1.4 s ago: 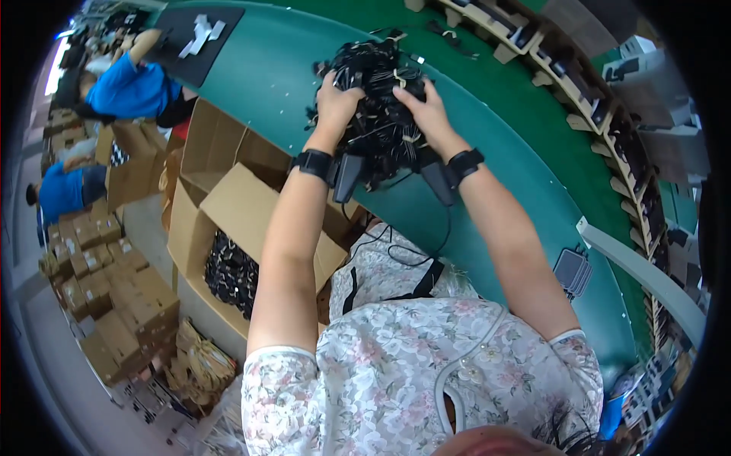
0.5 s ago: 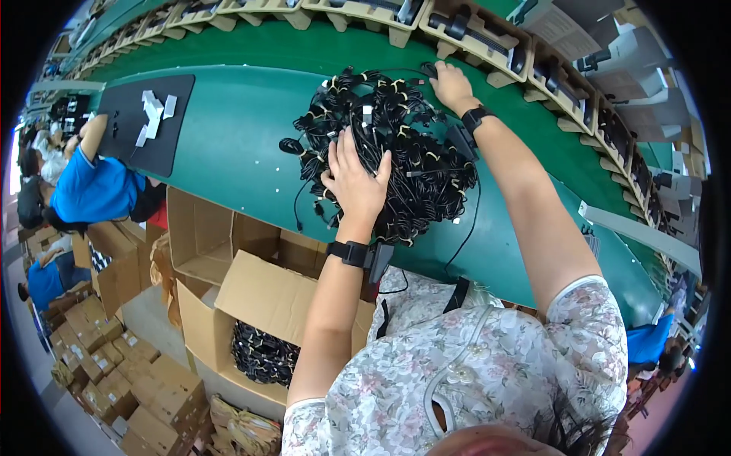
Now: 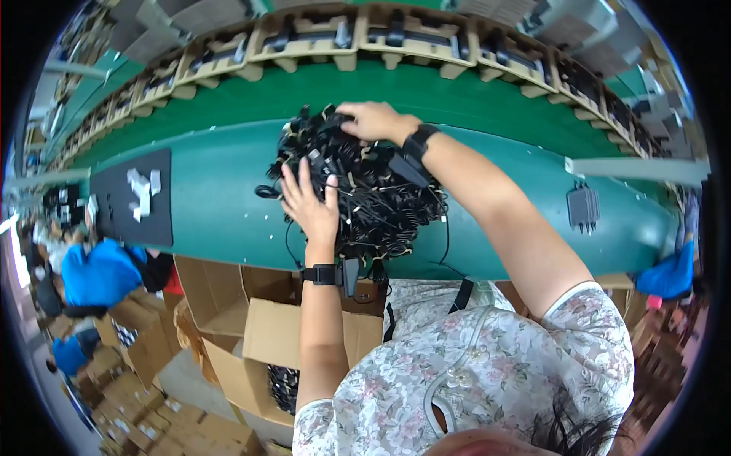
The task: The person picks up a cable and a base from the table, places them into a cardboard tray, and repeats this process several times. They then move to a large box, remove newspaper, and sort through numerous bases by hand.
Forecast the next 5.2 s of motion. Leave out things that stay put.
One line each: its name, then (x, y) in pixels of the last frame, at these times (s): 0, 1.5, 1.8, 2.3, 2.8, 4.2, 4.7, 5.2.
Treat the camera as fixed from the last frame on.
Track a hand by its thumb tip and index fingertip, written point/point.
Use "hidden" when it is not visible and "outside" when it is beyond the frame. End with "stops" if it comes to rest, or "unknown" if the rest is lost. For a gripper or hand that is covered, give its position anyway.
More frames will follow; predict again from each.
coiled black cable: (340, 117) (593, 112) (582, 95) (573, 77) (570, 73) hidden hidden (579, 75)
coiled black cable: hidden (483, 200) (443, 235) (439, 215) (432, 213) (493, 204) (446, 204) (430, 210)
flat dark gray base: (583, 206) (583, 206) (583, 206) (583, 206) (583, 206) (560, 201) (566, 59) (557, 67)
left hand: (337, 179)/(303, 161) (483, 193)/(486, 207) (442, 216)/(449, 230) (438, 207)/(444, 222) (431, 205)/(438, 219) (505, 209)/(498, 218) (459, 219)/(453, 220) (442, 223)/(438, 227)
right hand: (348, 127)/(343, 116) (572, 107)/(581, 103) (568, 98)/(579, 97) (548, 82)/(550, 77) (548, 77)/(550, 72) (537, 207)/(549, 199) (559, 65)/(562, 67) (569, 73)/(577, 69)

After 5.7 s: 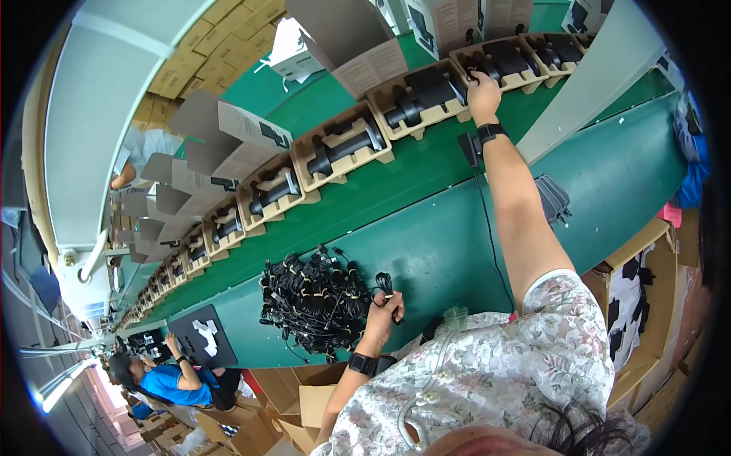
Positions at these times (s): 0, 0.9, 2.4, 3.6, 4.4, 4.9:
coiled black cable: (472, 75) (465, 99) hidden hidden hidden hidden
coiled black cable: (385, 290) (359, 283) (385, 96) (393, 124) (390, 127) (388, 128)
flat dark gray base: (549, 199) (549, 199) (549, 199) (549, 199) (465, 242) (420, 204)
left hand: (400, 293)/(397, 298) (386, 276)/(383, 271) (372, 314)/(366, 302) (323, 310)/(320, 304) (385, 289)/(368, 268) (406, 279)/(402, 267)
right hand: (475, 78)/(474, 71) (383, 269)/(368, 256) (392, 86)/(396, 79) (411, 120)/(404, 108) (451, 261)/(459, 240) (391, 199)/(390, 198)

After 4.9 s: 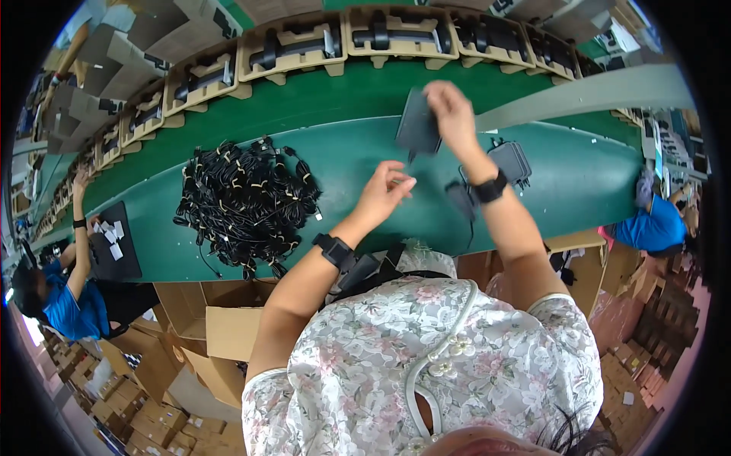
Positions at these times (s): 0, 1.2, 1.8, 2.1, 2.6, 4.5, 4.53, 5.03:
flat dark gray base: (419, 121) (473, 32) stops
coiled black cable: hidden (189, 165) (288, 143) (375, 113) (399, 210) (443, 33) stops
left hand: (408, 186)/(402, 172) (211, 148)/(208, 141) (299, 152)/(295, 137) (350, 155)/(363, 148) (383, 190)/(386, 204) (325, 209)/(328, 197) (327, 212)/(329, 199) (361, 225)/(364, 218)
right hand: (432, 93)/(429, 93) (421, 86)/(413, 74) (300, 148)/(291, 121) (372, 125)/(361, 115) (392, 217)/(378, 182) (426, 85)/(439, 65) (428, 113)/(442, 93) (454, 193)/(477, 176)

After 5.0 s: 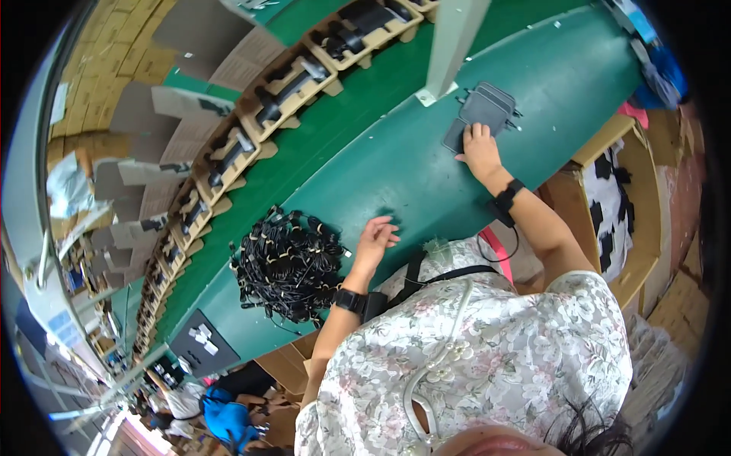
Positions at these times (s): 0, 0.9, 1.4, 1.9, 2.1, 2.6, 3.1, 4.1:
flat dark gray base: (459, 137) (284, 73) (305, 61) (290, 75) stops
coiled black cable: hidden hidden hidden hidden hidden (238, 285) (227, 305) (218, 241)
left hand: (391, 229)/(393, 223) (375, 283)/(379, 277) (363, 281)/(364, 274) (270, 311)/(265, 307) (235, 298)/(230, 295) (242, 289)/(237, 289) (232, 309)/(228, 305) (272, 277)/(272, 263)
right hand: (462, 157)/(470, 129) (297, 62)/(299, 46) (346, 29)/(336, 24) (333, 54)/(321, 46) (317, 177)/(299, 178) (363, 232)/(354, 231) (296, 247)/(288, 246) (222, 240)/(222, 234)

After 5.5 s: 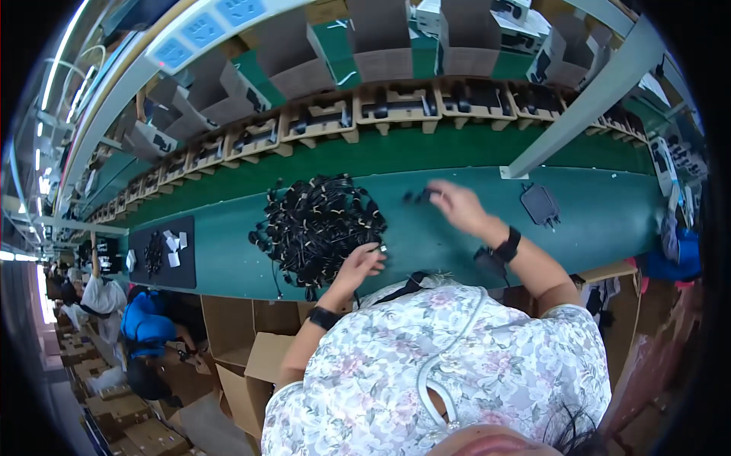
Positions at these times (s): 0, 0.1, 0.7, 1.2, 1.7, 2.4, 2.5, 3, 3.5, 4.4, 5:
coiled black cable: (423, 196) (449, 151) (454, 88) (453, 92) (461, 105) hidden hidden hidden hidden hidden hidden
flat dark gray base: (538, 205) (538, 205) (538, 205) (538, 205) (538, 205) (500, 207) (486, 212) (416, 203) (447, 83) (472, 84) (472, 84)
coiled black cable: hidden hidden hidden hidden hidden hidden hidden hidden (371, 207) (356, 194) (391, 192)
left hand: (374, 254)/(379, 249) (363, 271)/(369, 267) (345, 323)/(350, 320) (358, 343)/(359, 341) (337, 342)/(338, 340) (338, 323)/(337, 320) (344, 304)/(343, 302) (413, 220)/(413, 220) (346, 281)/(344, 276) (378, 251)/(379, 246) (388, 214)/(399, 217)
right hand: (436, 198)/(434, 184) (456, 154)/(460, 145) (454, 85)/(456, 77) (448, 96)/(450, 94) (470, 137)/(467, 123) (503, 226)/(506, 207) (495, 228)/(491, 209) (440, 209)/(436, 189) (452, 86)/(461, 86) (352, 199)/(366, 200) (403, 196)/(397, 196)

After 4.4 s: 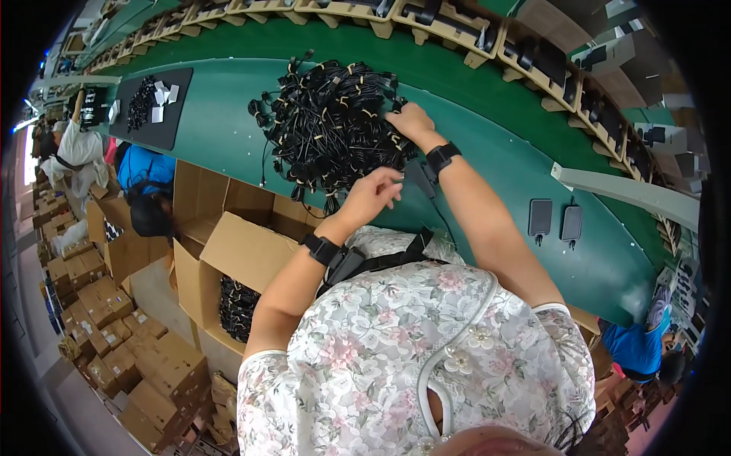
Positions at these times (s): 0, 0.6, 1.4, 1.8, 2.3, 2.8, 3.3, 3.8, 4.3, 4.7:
coiled black cable: (396, 106) (447, 134) (558, 45) (543, 44) (541, 46) (552, 56) (561, 68) (561, 68) (561, 68) hidden
flat dark gray base: (540, 217) (540, 217) (540, 217) (540, 217) (540, 217) (540, 217) (534, 202) (529, 169) (507, 29) (508, 30)
left hand: (393, 182)/(397, 176) (426, 150)/(435, 158) (358, 193)/(359, 180) (352, 211)/(352, 198) (358, 205)/(360, 196) (337, 203)/(339, 195) (379, 185)/(382, 179) (373, 185)/(378, 180) (340, 208)/(344, 202) (298, 147)/(299, 139)
right hand: (389, 108)/(403, 115) (456, 146)/(448, 140) (555, 46)/(560, 46) (535, 43)/(536, 47) (536, 50)/(540, 49) (531, 59)/(533, 56) (511, 207)/(541, 204) (526, 175)/(529, 167) (516, 35)/(524, 34) (518, 41)/(535, 39)

